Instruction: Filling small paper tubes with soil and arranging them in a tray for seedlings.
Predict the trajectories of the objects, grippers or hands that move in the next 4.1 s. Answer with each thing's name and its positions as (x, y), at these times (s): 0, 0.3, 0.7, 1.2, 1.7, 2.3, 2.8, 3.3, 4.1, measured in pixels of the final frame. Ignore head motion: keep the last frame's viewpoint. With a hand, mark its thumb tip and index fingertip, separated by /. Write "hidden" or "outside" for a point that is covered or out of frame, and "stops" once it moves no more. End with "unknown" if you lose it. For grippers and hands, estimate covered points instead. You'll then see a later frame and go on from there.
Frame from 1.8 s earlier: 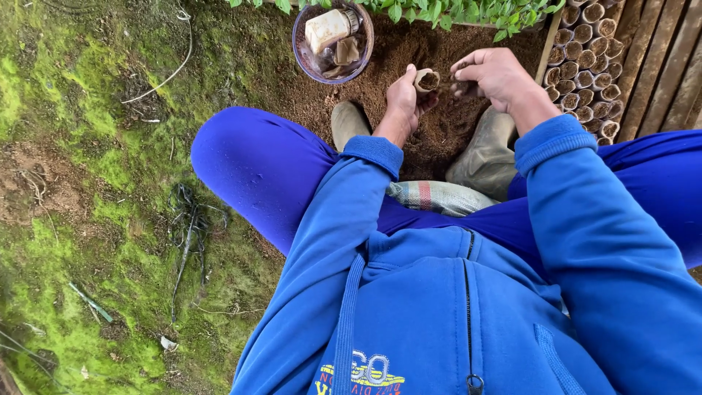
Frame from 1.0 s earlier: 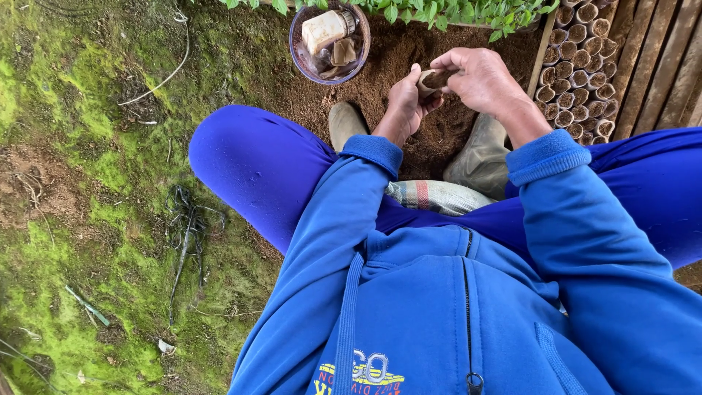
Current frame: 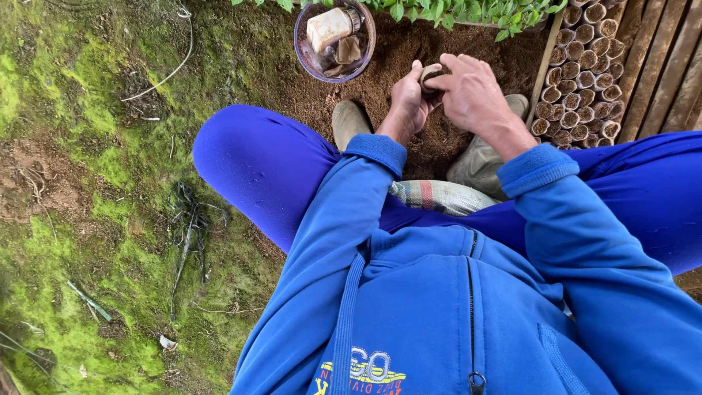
left hand: (417, 60)/(440, 65) (420, 58)/(436, 68) (415, 60)/(438, 65) (406, 61)/(427, 65) (416, 57)/(437, 64) (416, 59)/(434, 72) (424, 59)/(442, 70) (432, 58)/(446, 71) (434, 57)/(449, 69)
right hand: (451, 90)/(425, 84) (453, 94)/(432, 75) (450, 89)/(429, 83) (444, 108)/(444, 92) (434, 130)/(430, 125) (454, 75)/(451, 66) (456, 67)/(440, 60) (440, 80)/(440, 74) (433, 84)/(439, 71)

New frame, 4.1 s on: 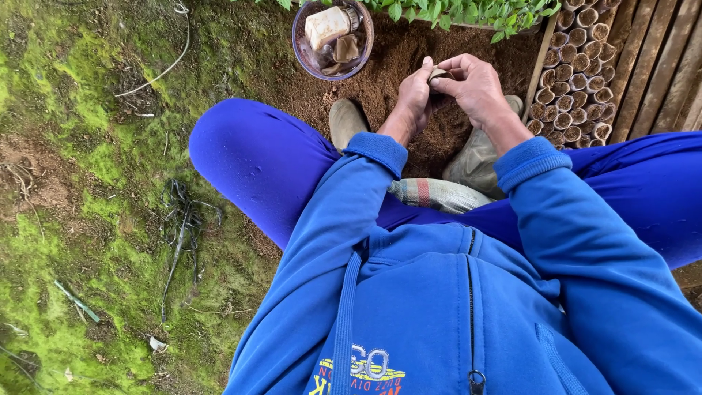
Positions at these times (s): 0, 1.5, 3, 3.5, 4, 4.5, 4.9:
left hand: (430, 57)/(445, 69) (419, 55)/(438, 64) (423, 46)/(446, 61) (432, 44)/(447, 65) stops
right hand: (430, 83)/(436, 70) (452, 119)/(444, 113) (449, 66)/(445, 54) (442, 67)/(437, 61) (434, 74)/(435, 61) (438, 67)/(436, 61) (441, 67)/(438, 63)

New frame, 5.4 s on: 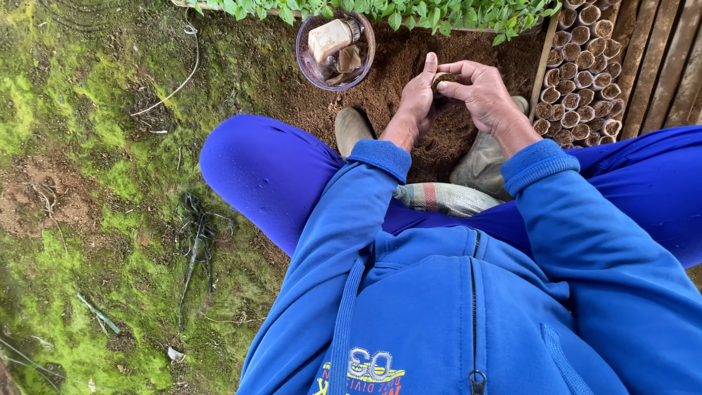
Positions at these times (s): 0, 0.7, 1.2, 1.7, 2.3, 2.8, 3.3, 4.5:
soil-filled paper tube: (442, 84) (450, 77) (454, 71) (460, 62) (460, 67) (458, 71) (460, 68) (453, 73)
left hand: (432, 53)/(454, 72) (445, 56)/(462, 52) (447, 56)/(463, 47) (443, 51)/(459, 42) (444, 52)/(457, 52) (449, 55)/(462, 53) (449, 54)/(463, 55) (442, 59)/(454, 54)
right hand: (437, 88)/(436, 70) (450, 65)/(449, 62) (452, 60)/(452, 56) (444, 75)/(456, 35) (455, 82)/(453, 31) (458, 55)/(455, 44) (454, 59)/(455, 48) (449, 92)/(451, 49)

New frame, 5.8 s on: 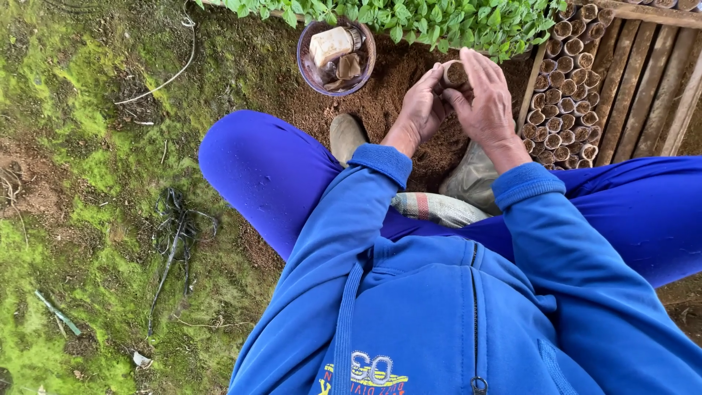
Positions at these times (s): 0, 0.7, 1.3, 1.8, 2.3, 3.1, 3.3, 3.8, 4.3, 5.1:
soil-filled paper tube: (454, 75) (464, 75) hidden hidden (612, 40) (594, 34) (590, 37) (586, 41) (583, 44) (586, 35)
left hand: (441, 66)/(451, 60) (435, 56)/(465, 61) (461, 111)/(446, 102) (486, 160)/(490, 140) (478, 137)/(474, 124) (466, 136)/(461, 121) (463, 137)/(459, 122) (456, 144)/(455, 125) (458, 136)/(452, 121) (459, 133)/(452, 119)
right hand: (448, 88)/(466, 50) (456, 87)/(452, 64) unknown

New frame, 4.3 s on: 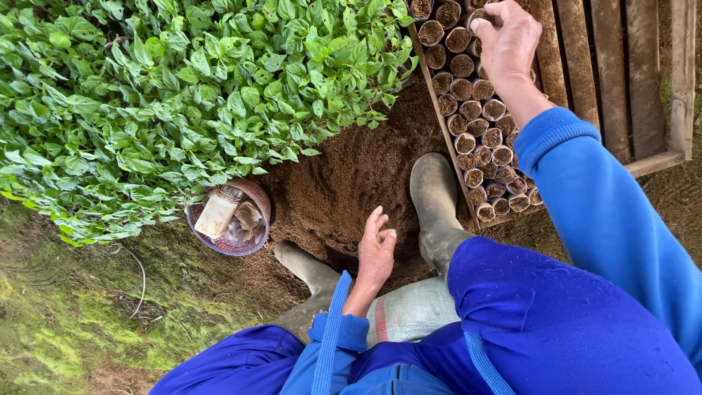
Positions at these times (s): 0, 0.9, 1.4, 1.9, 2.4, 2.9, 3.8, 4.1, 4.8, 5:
left hand: (392, 231)/(380, 208) (389, 233)/(377, 209) (369, 216)/(360, 194) (275, 244)/(307, 213) (248, 265)/(269, 237) outside/(170, 333) outside outside/(44, 389) outside outside
right hand: (475, 22)/(483, 8) (449, 48)/(484, 10) unknown

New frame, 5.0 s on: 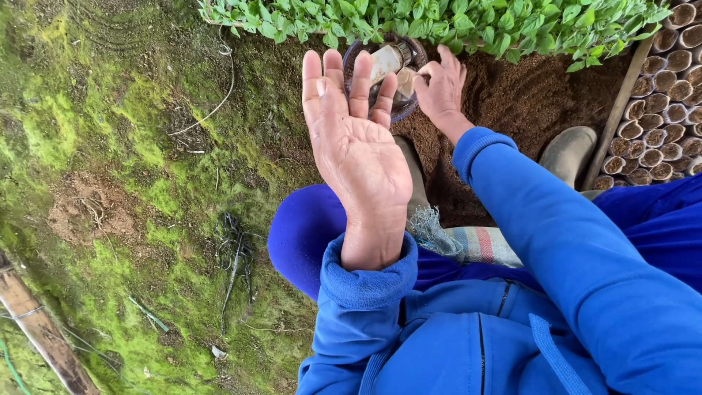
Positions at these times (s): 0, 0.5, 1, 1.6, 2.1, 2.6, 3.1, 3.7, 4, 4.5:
empty flattened paper tube: (407, 82) (462, 143) (490, 136) (487, 150) (492, 148) (497, 147) (495, 145) (492, 142) (481, 146) (483, 147)
left hand: (324, 93)/(311, 55) (432, 96)/(429, 71) (479, 142)/(478, 145) (485, 145)/(480, 152) (494, 143)/(486, 152) (489, 144)/(486, 146) (488, 144)/(486, 147) (462, 136)/(469, 146) (469, 137)/(476, 139) (472, 143)/(474, 145)
right hand: (417, 76)/(420, 81) (471, 145)/(469, 147) (500, 140)/(501, 141) (505, 150)/(507, 146) (499, 151)/(500, 154) (505, 147)/(506, 152) (513, 146)/(509, 147) (486, 155)/(487, 154) (480, 163)/(480, 162) (479, 164)/(481, 164)

